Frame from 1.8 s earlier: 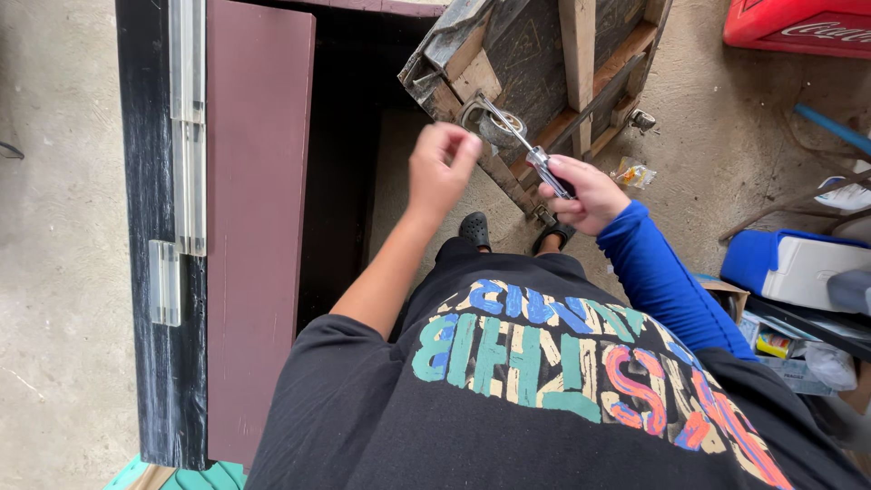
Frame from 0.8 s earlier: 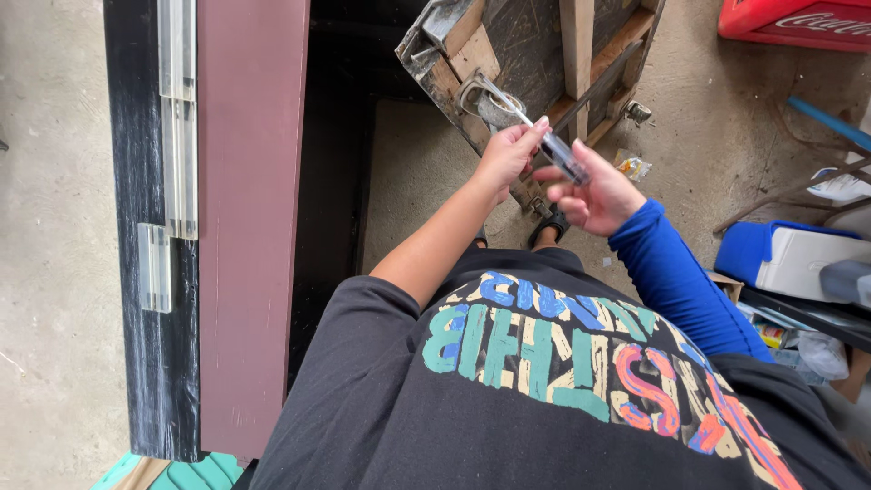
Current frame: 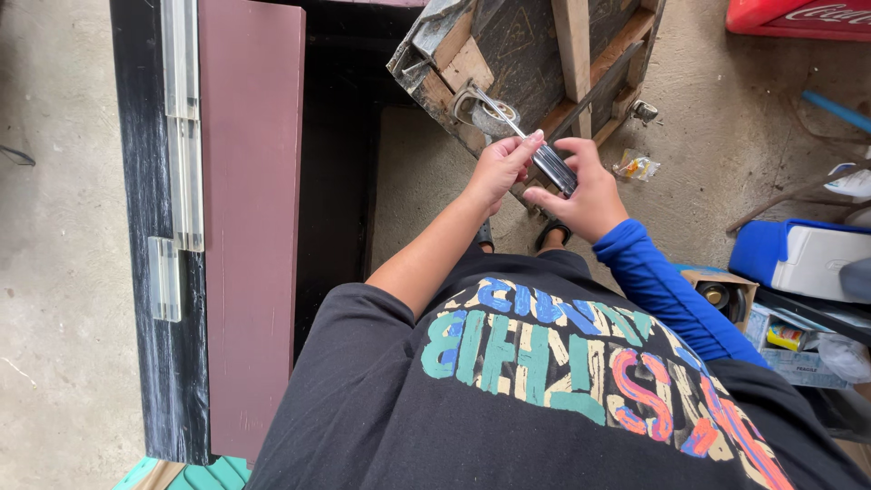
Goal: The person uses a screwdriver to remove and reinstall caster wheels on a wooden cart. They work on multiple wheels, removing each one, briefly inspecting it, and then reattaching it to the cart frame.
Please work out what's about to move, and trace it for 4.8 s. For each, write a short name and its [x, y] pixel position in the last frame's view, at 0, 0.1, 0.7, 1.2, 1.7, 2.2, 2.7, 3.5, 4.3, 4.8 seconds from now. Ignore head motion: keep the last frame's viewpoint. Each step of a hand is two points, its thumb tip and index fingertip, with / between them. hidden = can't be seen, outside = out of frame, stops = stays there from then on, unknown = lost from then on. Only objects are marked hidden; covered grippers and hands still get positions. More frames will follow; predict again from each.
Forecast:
screwdriver with black and clear handle: [529, 142] [530, 142] [534, 148] [536, 144] [537, 144] [538, 146] [546, 139] [640, 202] [784, 351] [743, 244]
left hand: [537, 133]/[543, 149] [537, 134]/[545, 149] [533, 137]/[540, 151] [535, 134]/[545, 143] [534, 132]/[545, 141] [535, 136]/[543, 142] [472, 89]/[474, 90] [566, 149]/[565, 145] [712, 256]/[725, 237] [583, 181]/[568, 179]
right hand: [544, 176]/[558, 161] [552, 169]/[555, 163] [553, 177]/[554, 172] [560, 181]/[573, 164] [571, 181]/[572, 165] [578, 158]/[546, 177] [567, 174]/[575, 138] [675, 232]/[662, 216] [811, 399]/[789, 383] [714, 287]/[711, 268]

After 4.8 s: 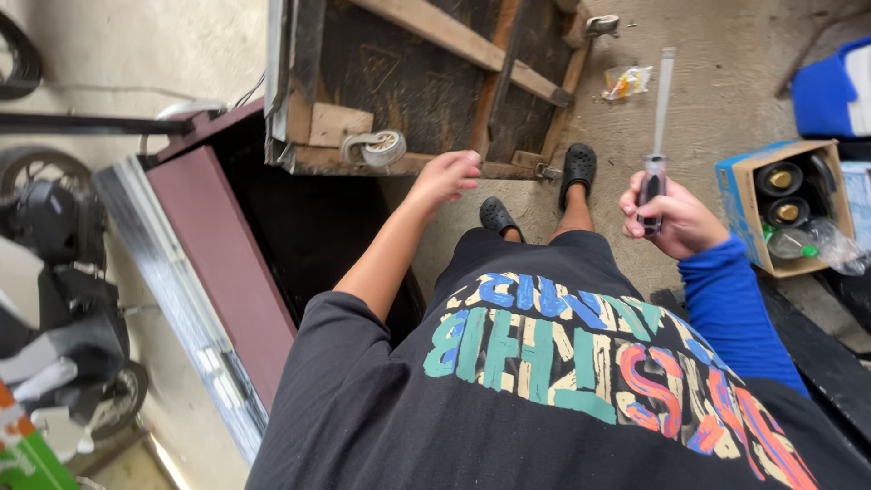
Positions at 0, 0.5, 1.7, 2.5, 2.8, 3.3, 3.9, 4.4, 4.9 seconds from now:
screwdriver with black and clear handle: [657, 154] [495, 143] [418, 174] [414, 173] stops
gray swivel caster wheel: [378, 147] [364, 155] [357, 151] stops
left hand: [483, 163]/[480, 164] [423, 178]/[401, 154] [396, 178]/[398, 167] [402, 171]/[404, 164] [400, 170]/[405, 163] [403, 166]/[404, 163] [403, 166]/[401, 160] stops
right hand: [647, 209]/[640, 191] [508, 162]/[515, 162] [436, 179]/[423, 191] [422, 182]/[429, 183] [428, 168]/[410, 191] [424, 176]/[417, 189] [420, 186]/[423, 181] [419, 187]/[425, 180] [427, 176]/[417, 195]

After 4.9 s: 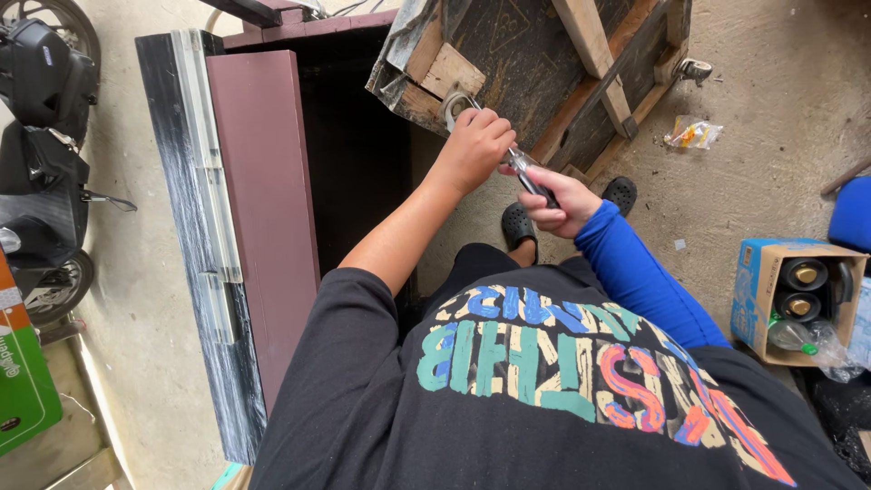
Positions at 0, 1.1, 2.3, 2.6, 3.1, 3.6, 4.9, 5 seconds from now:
right hand: [534, 167]/[511, 183] [534, 173]/[510, 192] [523, 173]/[511, 182] [519, 178]/[519, 180] [512, 183]/[513, 173] [529, 174]/[502, 183] [512, 186]/[509, 182] [508, 194]/[521, 176]

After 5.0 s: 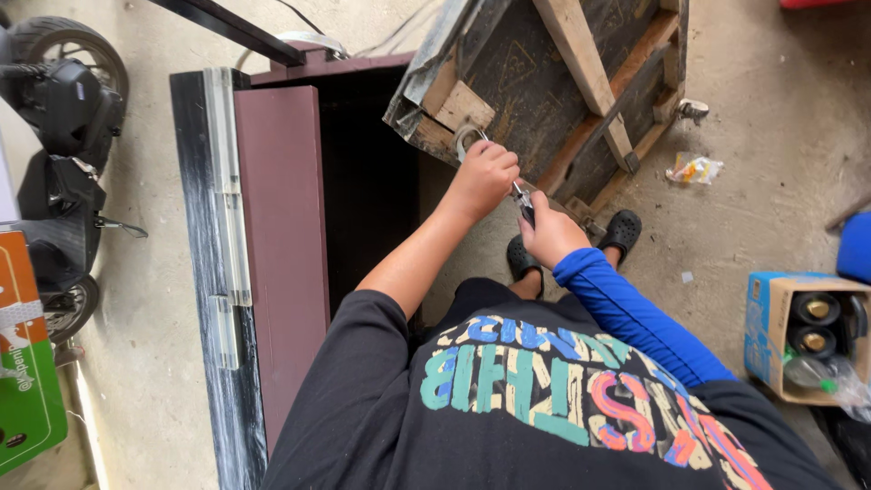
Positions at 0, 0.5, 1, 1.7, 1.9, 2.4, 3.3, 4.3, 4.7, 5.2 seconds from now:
right hand: [517, 221]/[530, 204] [526, 211]/[519, 207] [529, 205]/[513, 209] [527, 214]/[522, 212] [524, 216]/[530, 207] [514, 225]/[523, 216] [536, 202]/[517, 218] [529, 214]/[527, 213] [537, 223]/[531, 232] [544, 204]/[522, 226]

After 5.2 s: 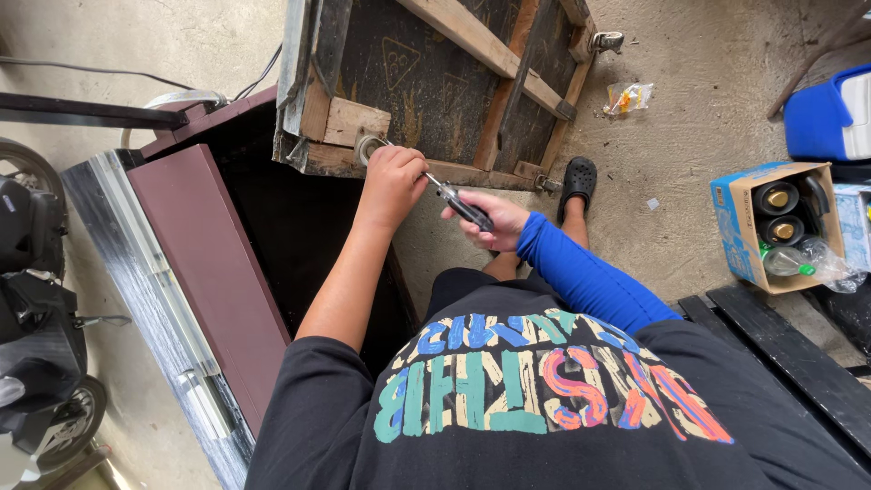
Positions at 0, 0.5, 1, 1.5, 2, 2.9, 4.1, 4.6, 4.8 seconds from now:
gray swivel caster wheel: [370, 150] [391, 170] stops
left hand: [426, 178]/[425, 168] [444, 188]/[445, 194] [441, 187]/[455, 179] [446, 179]/[464, 186] [447, 181]/[461, 193] [449, 183]/[468, 182] [447, 196]/[459, 200] [450, 189]/[455, 200] [450, 187]/[459, 196]
right hand: [463, 190]/[451, 217] [456, 194]/[460, 209] [468, 208]/[473, 200] [481, 200]/[470, 218] [463, 217]/[463, 221] [483, 189]/[485, 200] [469, 203]/[465, 230] [466, 202]/[463, 225] [472, 201]/[467, 221]

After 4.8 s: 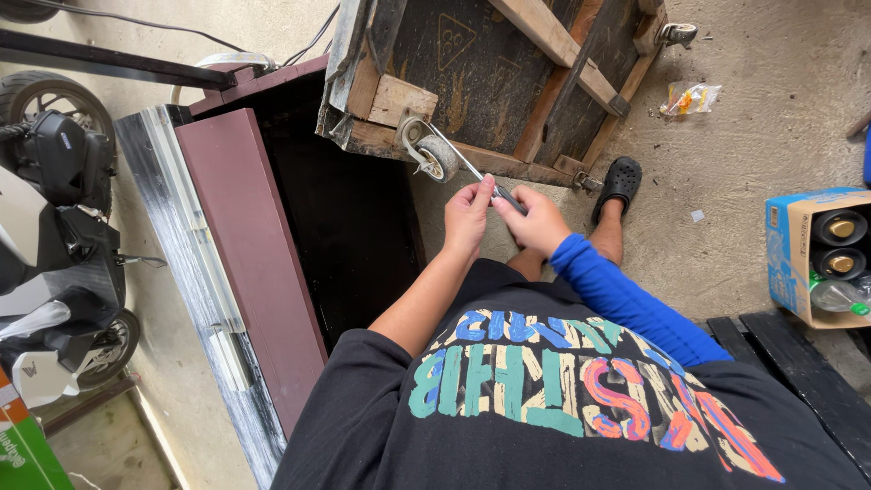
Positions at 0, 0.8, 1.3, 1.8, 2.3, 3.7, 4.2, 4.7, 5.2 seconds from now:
left hand: [489, 179]/[497, 188] [480, 178]/[494, 187] [489, 182]/[499, 186] [491, 178]/[507, 181] [494, 176]/[501, 179] [475, 173]/[488, 168] [474, 172]/[485, 165] [483, 178]/[485, 179] [482, 181]/[491, 179]
right hand: [510, 196]/[502, 216] [500, 209]/[502, 206] [523, 190]/[511, 205] [517, 202]/[507, 219] [507, 214]/[521, 205] [506, 208]/[495, 229] [500, 211]/[492, 230] [484, 216]/[495, 205] [505, 210]/[503, 219]

